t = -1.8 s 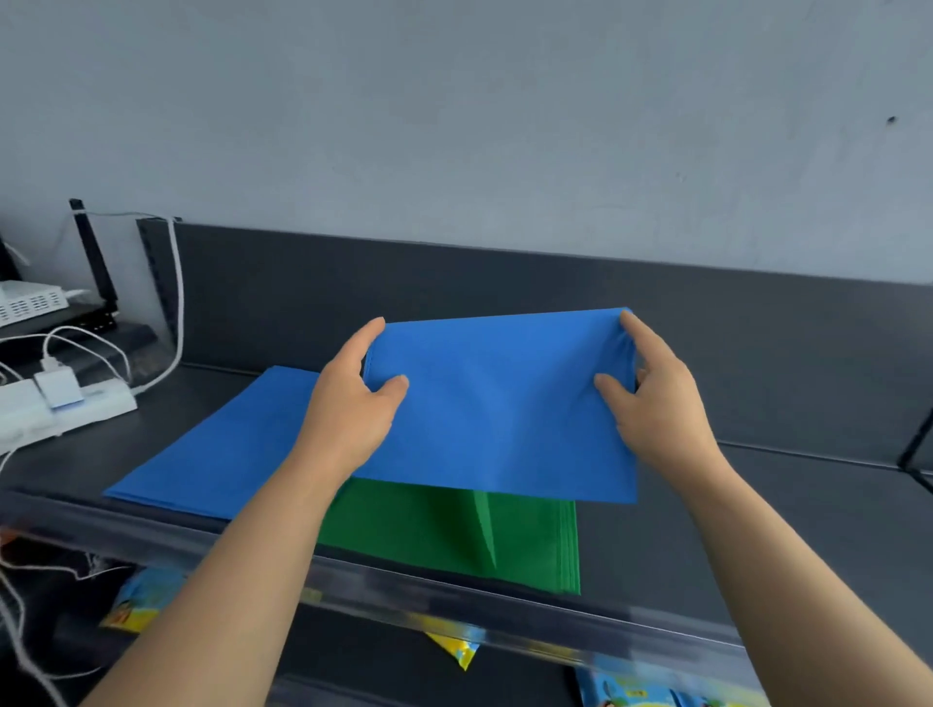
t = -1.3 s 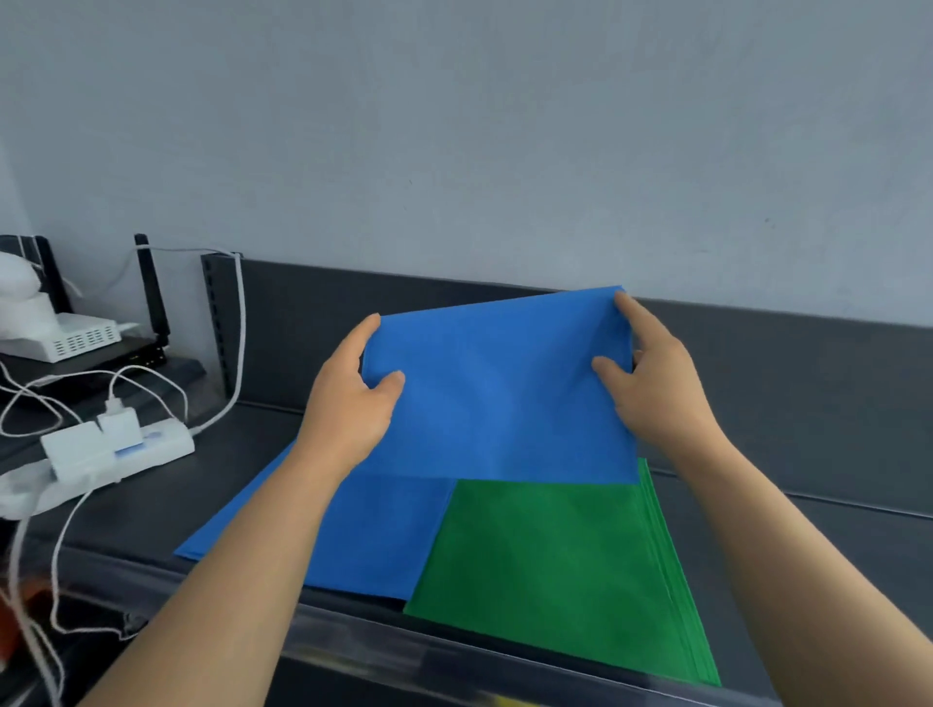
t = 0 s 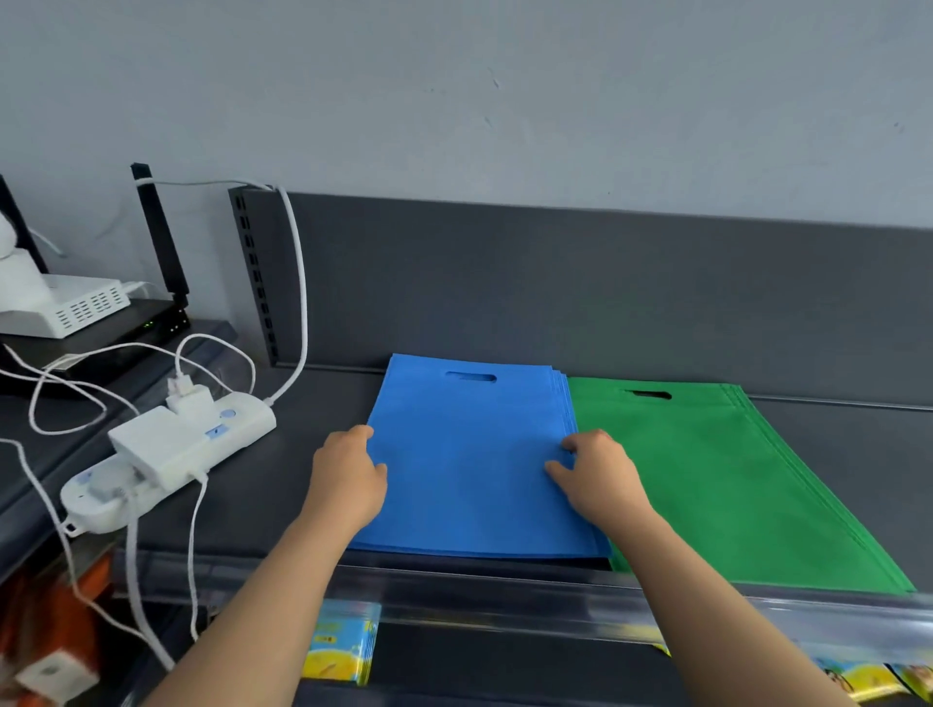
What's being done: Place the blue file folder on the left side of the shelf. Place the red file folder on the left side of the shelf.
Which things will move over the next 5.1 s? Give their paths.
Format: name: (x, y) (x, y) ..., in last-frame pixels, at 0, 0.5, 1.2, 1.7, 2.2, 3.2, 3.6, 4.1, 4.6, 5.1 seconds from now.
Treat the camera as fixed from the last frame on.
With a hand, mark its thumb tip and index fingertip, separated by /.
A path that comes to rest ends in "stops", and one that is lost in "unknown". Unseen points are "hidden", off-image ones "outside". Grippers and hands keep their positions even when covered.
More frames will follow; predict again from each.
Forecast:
blue bag-style folder: (469, 452) (484, 425) stops
left hand: (376, 460)/(366, 421) (489, 434)/(474, 397) outside outside outside outside outside outside outside outside
right hand: (552, 458)/(566, 448) (643, 453)/(653, 428) outside outside outside outside outside outside outside outside

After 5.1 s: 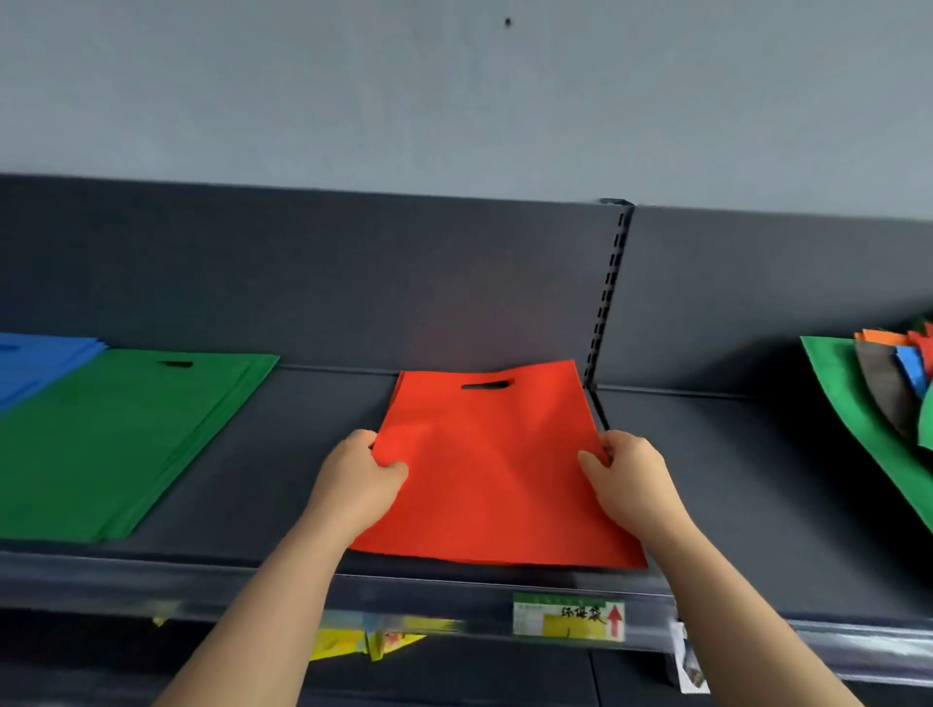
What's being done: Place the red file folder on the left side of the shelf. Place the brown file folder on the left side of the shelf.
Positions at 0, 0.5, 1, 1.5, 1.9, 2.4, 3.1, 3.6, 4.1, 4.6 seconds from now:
red bag-style folders: (493, 464) (399, 459) (294, 440) stops
brown bag-style folders: outside outside outside outside outside outside (894, 442) (887, 455) (893, 461) (799, 440)
left hand: (397, 463)/(394, 454) (242, 464)/(231, 432) (261, 435)/(243, 406) (541, 410)/(529, 387) (853, 436)/(826, 407) outside/(928, 409) outside (921, 458)/(894, 487) (911, 464)/(886, 501) (765, 446)/(735, 470)
right hand: (583, 451)/(588, 459) (458, 456)/(453, 450) (454, 445)/(466, 440) (704, 456)/(719, 427) outside outside outside outside outside outside

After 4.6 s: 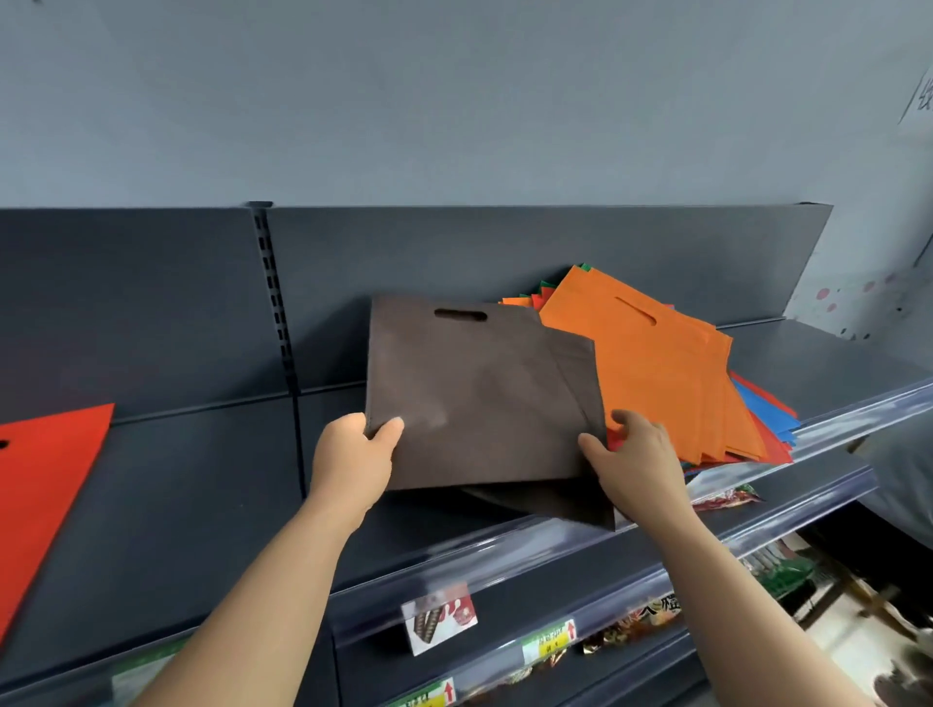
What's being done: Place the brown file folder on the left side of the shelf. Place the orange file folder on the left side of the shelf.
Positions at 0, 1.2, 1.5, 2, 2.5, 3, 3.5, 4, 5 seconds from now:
brown bag-style folders: (481, 396) (223, 492) (233, 492) stops
orange bag-style folders: (634, 364) (634, 364) (634, 364) (634, 364) (585, 372) (571, 372) (573, 378) (579, 398) (591, 390)
left hand: (393, 416)/(381, 443) (60, 560)/(22, 558) (75, 540)/(34, 510) (366, 407)/(363, 394) (526, 381)/(509, 379) (508, 374)/(504, 368) (514, 382)/(500, 378) (496, 386)/(499, 395) (524, 378)/(475, 349)
right hand: (583, 433)/(611, 410) (288, 500)/(309, 442) (306, 491)/(342, 440) (567, 396)/(587, 373) (664, 410)/(642, 397) (681, 407)/(660, 396) (684, 407)/(689, 381) (676, 411)/(683, 406) (679, 407)/(682, 397)

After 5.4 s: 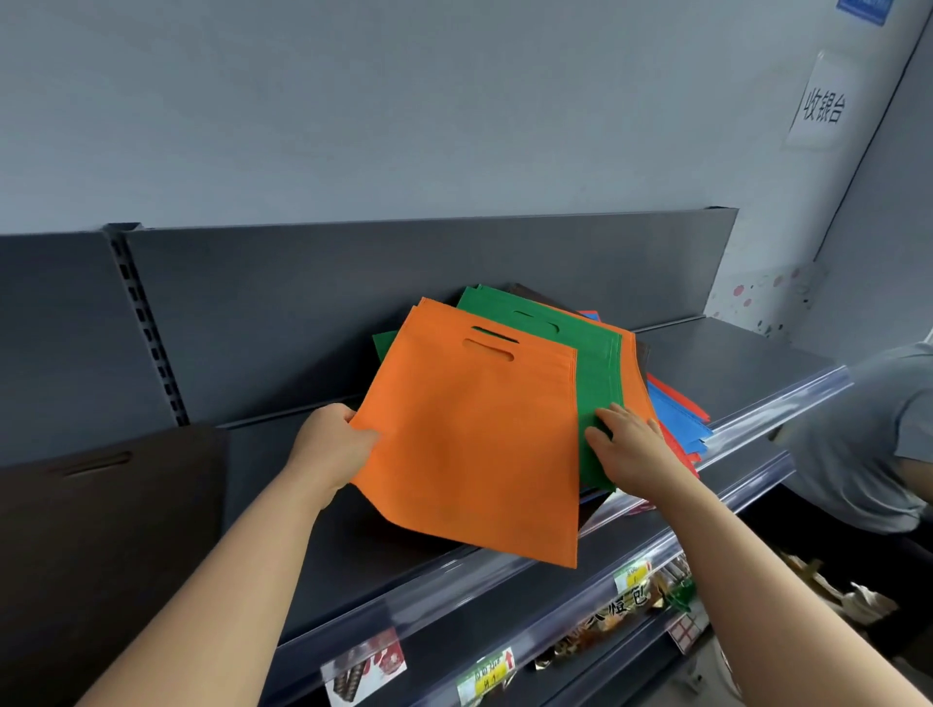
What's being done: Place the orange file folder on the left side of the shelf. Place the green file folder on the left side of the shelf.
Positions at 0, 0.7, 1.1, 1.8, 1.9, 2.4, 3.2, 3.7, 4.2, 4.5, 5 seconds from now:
orange bag-style folders: (474, 434) (267, 492) (290, 515) (355, 497) stops
green bag-style folders: (583, 364) (583, 364) (583, 364) (583, 364) (583, 364) (583, 364) (557, 385) (542, 378) (390, 434) (92, 581) outside
left hand: (373, 435)/(371, 435) (120, 541)/(124, 538) (166, 562)/(150, 515) (268, 525)/(236, 502) (271, 513)/(239, 488) (441, 397)/(419, 381) (483, 427)/(462, 395) (481, 392)/(480, 376) (295, 481)/(283, 473) outside unknown
right hand: (592, 426)/(595, 442) (392, 494)/(400, 461) (421, 508)/(430, 454) (481, 488)/(471, 472) (472, 483)/(466, 477) (612, 400)/(617, 389) (636, 404)/(649, 420) (605, 391)/(609, 366) (482, 411)/(472, 363) (290, 494)/(277, 441) outside

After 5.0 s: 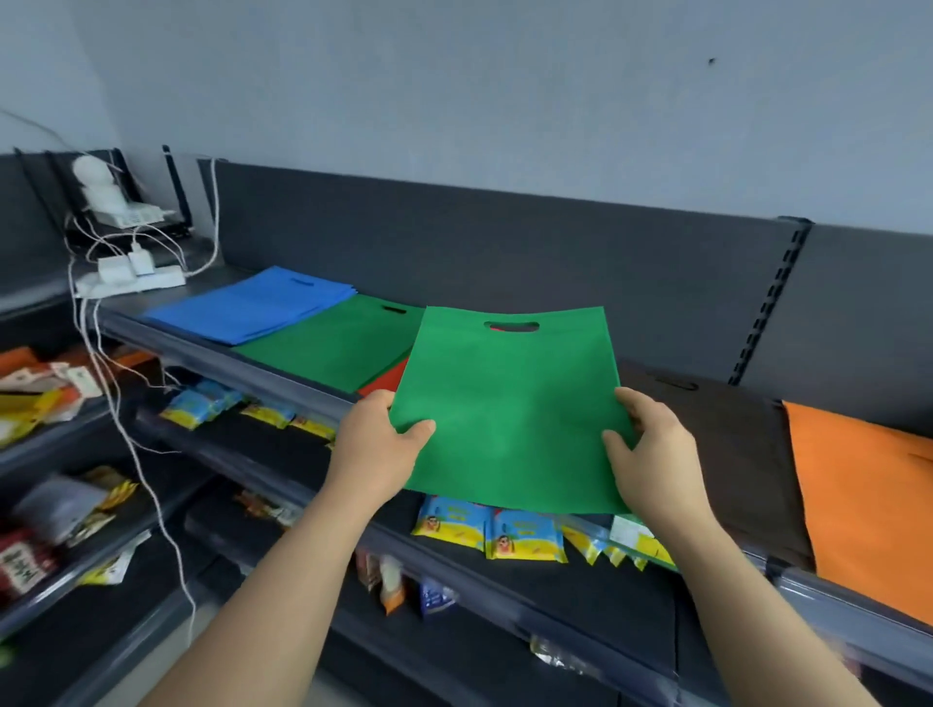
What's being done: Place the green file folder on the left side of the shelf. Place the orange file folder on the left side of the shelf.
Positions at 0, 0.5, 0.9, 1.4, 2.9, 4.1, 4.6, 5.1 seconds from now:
green bag-style folders: (510, 411) (421, 356) (376, 342) (341, 340) hidden hidden hidden hidden
left hand: (431, 416)/(419, 409) (358, 357)/(335, 347) (313, 335)/(293, 321) (282, 331)/(273, 318) (723, 493)/(732, 465) outside outside outside
right hand: (612, 432)/(619, 387) (491, 365)/(493, 330) (431, 348)/(437, 323) (382, 359)/(400, 356) (897, 619)/outside outside outside outside

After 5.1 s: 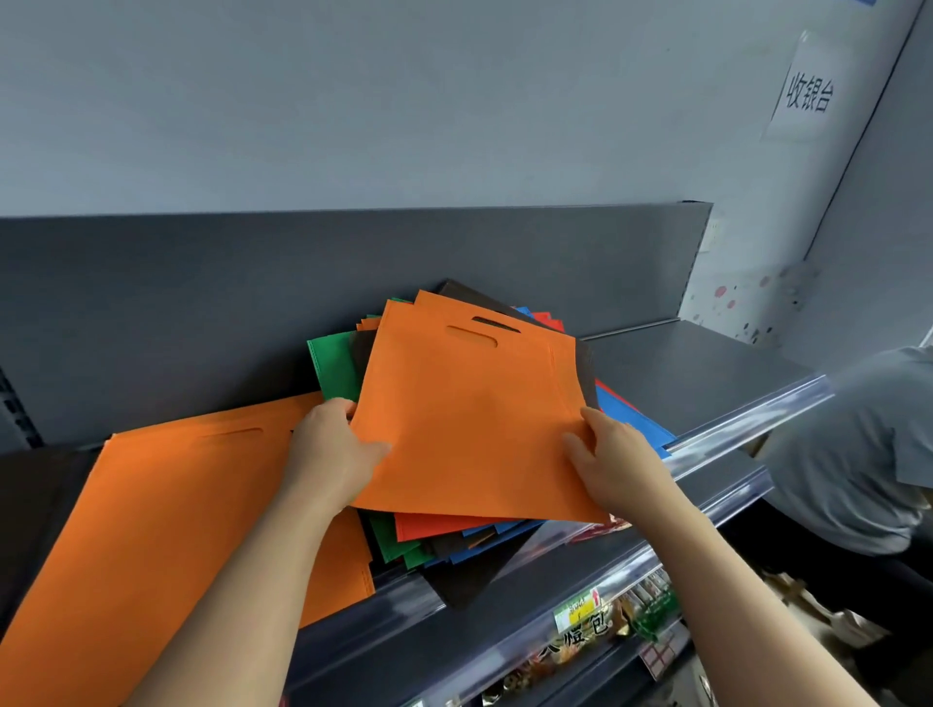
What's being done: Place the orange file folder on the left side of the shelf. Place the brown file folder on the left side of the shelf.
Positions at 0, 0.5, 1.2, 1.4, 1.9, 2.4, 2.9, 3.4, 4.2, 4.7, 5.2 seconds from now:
orange bag-style folders: (474, 413) (443, 409) (80, 476) outside (110, 560) (143, 553) (170, 547) stops
brown bag-style folders: (474, 293) (474, 293) (474, 293) (474, 293) (474, 293) (474, 293) (474, 293) (481, 389) (481, 405) (426, 358) (216, 431)
left hand: (388, 441)/(363, 410) (346, 420)/(353, 417) outside outside (19, 593)/(6, 557) (76, 593)/(24, 563) (240, 457)/(232, 441) (380, 410)/(355, 396) (395, 431)/(403, 412) (321, 407)/(328, 384) (2, 525)/outside
right hand: (570, 430)/(579, 441) (538, 433)/(557, 443) (317, 477)/(320, 429) (263, 510)/(267, 459) (326, 532)/(319, 515) (352, 528)/(348, 534) (468, 431)/(482, 424) (542, 445)/(544, 436) (579, 434)/(597, 452) (520, 390)/(532, 359) (317, 439)/(321, 383)

